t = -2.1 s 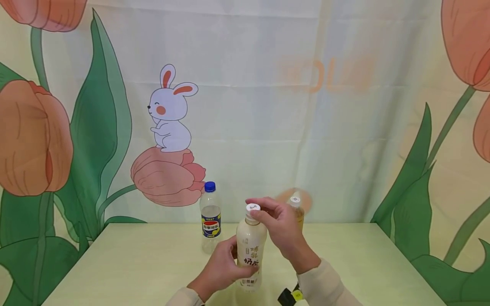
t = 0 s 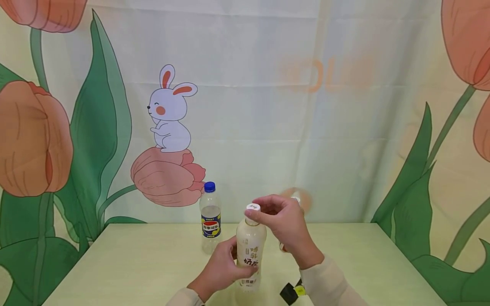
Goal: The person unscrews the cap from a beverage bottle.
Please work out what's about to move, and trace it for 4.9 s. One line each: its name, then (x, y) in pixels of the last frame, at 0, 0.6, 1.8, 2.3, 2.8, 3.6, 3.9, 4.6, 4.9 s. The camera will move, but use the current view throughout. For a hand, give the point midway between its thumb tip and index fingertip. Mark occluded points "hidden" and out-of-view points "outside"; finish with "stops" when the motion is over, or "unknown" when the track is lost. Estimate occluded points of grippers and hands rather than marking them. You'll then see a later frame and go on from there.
cream milk tea bottle: (250, 249) (247, 244) (250, 227) stops
white milk tea bottle cap: (253, 207) (255, 212) (251, 270) (249, 281) (249, 285) stops
left hand: (251, 242) (247, 236) (248, 217) (247, 215) (247, 216) (247, 218) (246, 220) (240, 223) (238, 224)
right hand: (244, 202) (246, 207) (242, 258) (242, 269) (242, 272) (241, 275) (242, 274) (251, 250) (258, 239)

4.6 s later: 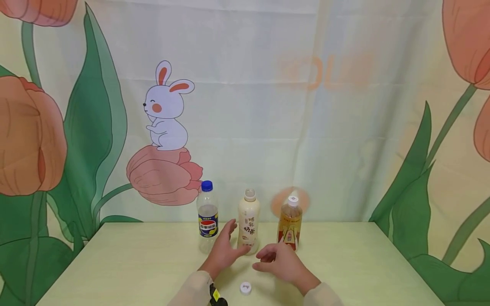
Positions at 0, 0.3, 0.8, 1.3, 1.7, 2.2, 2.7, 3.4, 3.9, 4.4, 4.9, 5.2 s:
amber tea bottle with red and yellow label: (289, 224) (289, 224) (289, 224) (289, 224) (289, 224) (289, 224) (288, 227) (286, 230) (276, 240) (255, 252) (247, 260) (255, 249)
left hand: (238, 223) (236, 223) (245, 223) (268, 228) (273, 225) (273, 222) (275, 220) (276, 222) (271, 224) (252, 229) (246, 234) (246, 231)
right hand: (248, 250) (256, 239) (267, 223) (280, 204) (284, 196) (282, 193) (282, 193) (280, 195) (273, 195) (252, 203) (244, 207) (244, 204)

